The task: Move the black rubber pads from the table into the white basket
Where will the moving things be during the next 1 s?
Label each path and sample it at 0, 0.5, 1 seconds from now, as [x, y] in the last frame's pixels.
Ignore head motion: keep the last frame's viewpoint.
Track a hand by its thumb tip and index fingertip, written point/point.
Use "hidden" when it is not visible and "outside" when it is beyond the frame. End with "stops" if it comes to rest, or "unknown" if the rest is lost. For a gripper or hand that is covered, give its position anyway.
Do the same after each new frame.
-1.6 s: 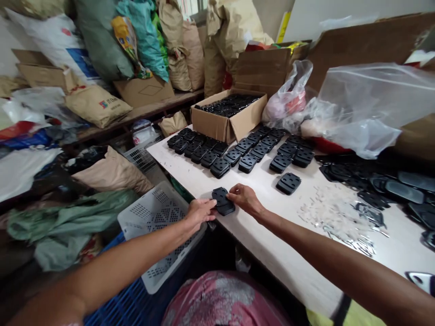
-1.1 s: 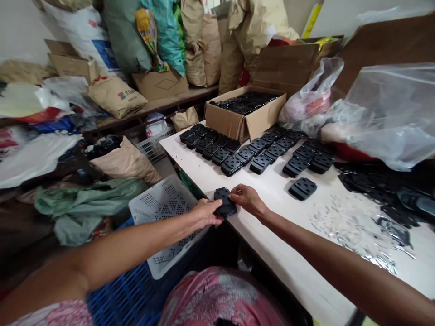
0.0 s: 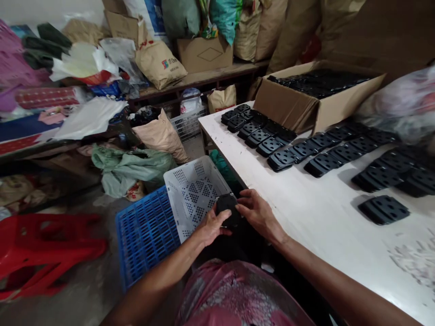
stack of black rubber pads: [228, 210] [207, 219] [205, 199]
left hand: [232, 210]/[230, 204] [208, 219]/[214, 211] [209, 200]/[209, 198]
right hand: [237, 205]/[239, 195] [205, 208]/[205, 210] [205, 193]/[203, 192]

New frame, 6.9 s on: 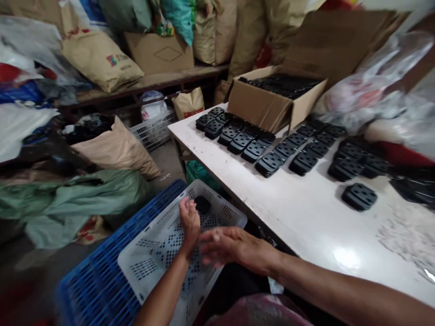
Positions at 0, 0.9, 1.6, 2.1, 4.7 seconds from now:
stack of black rubber pads: [270, 163] [270, 163] [273, 169] [278, 180] [197, 217]
left hand: [191, 201]/[192, 194] [265, 162]/[262, 162] [271, 160]/[268, 165] [287, 175]/[279, 176] [196, 214]/[194, 214]
right hand: [213, 234]/[206, 243] [289, 165]/[291, 167] [284, 165]/[285, 164] [290, 174]/[288, 170] [213, 227]/[206, 222]

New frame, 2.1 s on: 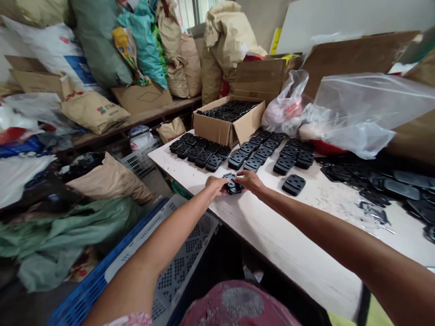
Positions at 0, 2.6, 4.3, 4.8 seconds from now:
stack of black rubber pads: [232, 185] [184, 232] hidden [178, 226]
left hand: [231, 180]/[228, 181] [178, 228]/[178, 229] unknown
right hand: [234, 179]/[236, 176] [191, 236]/[186, 233] [191, 243]/[189, 244] [203, 214]/[202, 215]

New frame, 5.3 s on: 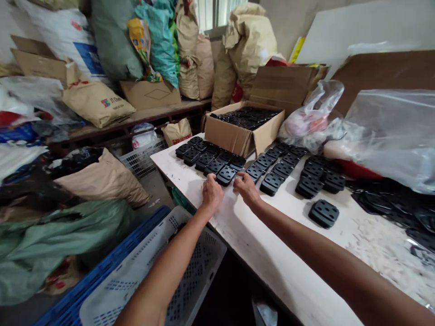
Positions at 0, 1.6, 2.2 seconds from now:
stack of black rubber pads: [253, 173] [262, 218] [247, 229]
right hand: [234, 177]/[236, 173] [269, 211]/[269, 212] [253, 225]/[251, 222]

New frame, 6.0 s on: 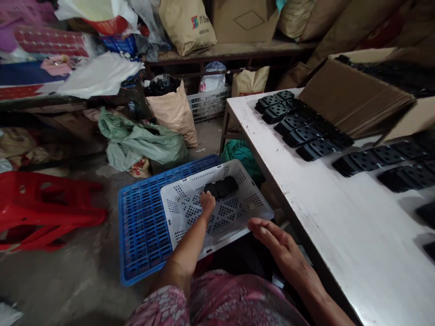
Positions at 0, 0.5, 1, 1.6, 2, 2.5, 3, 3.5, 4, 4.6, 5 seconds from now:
stack of black rubber pads: [353, 163] [353, 163] [362, 155] [353, 166] [342, 180] [336, 191] [335, 191] [333, 192] [331, 192] [306, 205] [291, 206]
left hand: [209, 190]/[210, 191] [302, 189]/[304, 184] [367, 157]/[353, 145] [372, 156]/[354, 159] [361, 178]/[343, 178] [354, 190]/[347, 172] [349, 192]/[343, 173] [349, 191]/[337, 174] [350, 190]/[338, 192] [321, 212]/[321, 210] [304, 211]/[300, 215]
right hand: [259, 229]/[249, 223] [423, 222]/[403, 221] [393, 166]/[387, 167] [379, 160]/[375, 163] [368, 181]/[366, 181] [361, 192]/[361, 189] [361, 194]/[361, 189] [364, 195]/[363, 190] [359, 197]/[357, 192] [332, 211]/[327, 200] [319, 209]/[310, 201]

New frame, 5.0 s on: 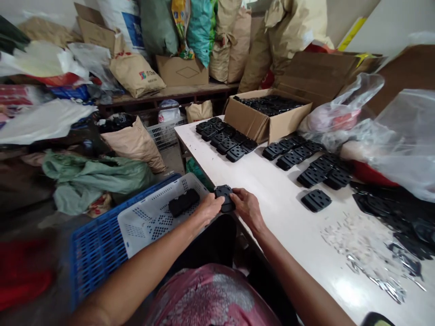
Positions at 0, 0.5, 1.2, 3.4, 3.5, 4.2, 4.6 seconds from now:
stack of black rubber pads: [224, 198] [215, 199] [159, 220] hidden [163, 215] stops
right hand: [231, 194]/[230, 190] [221, 196]/[219, 192] [234, 190]/[233, 184] [238, 192]/[237, 190] stops

